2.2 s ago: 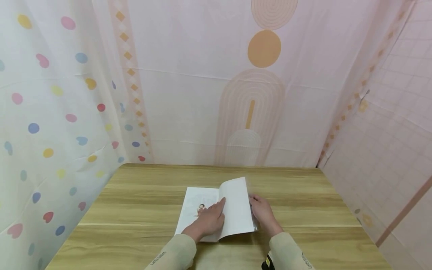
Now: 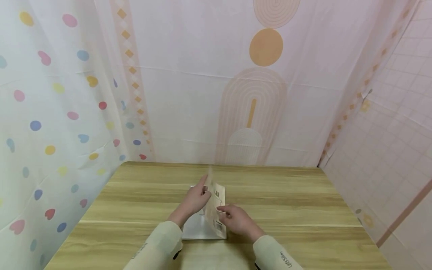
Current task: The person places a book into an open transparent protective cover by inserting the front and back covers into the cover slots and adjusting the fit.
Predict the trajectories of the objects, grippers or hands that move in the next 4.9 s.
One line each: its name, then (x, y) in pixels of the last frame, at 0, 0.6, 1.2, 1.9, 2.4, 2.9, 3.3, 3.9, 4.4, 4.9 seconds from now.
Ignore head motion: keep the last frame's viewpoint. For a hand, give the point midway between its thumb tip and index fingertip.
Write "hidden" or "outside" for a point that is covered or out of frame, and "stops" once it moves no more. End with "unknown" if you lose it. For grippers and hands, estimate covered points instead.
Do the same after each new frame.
left hand: (199, 181) (189, 190) (185, 198) (183, 205) (189, 208) (197, 209) (205, 210) (214, 212) (208, 211) (204, 200)
right hand: (208, 212) (208, 220) (208, 223) (208, 224) (210, 224) (216, 216) (221, 212) (226, 210) stops

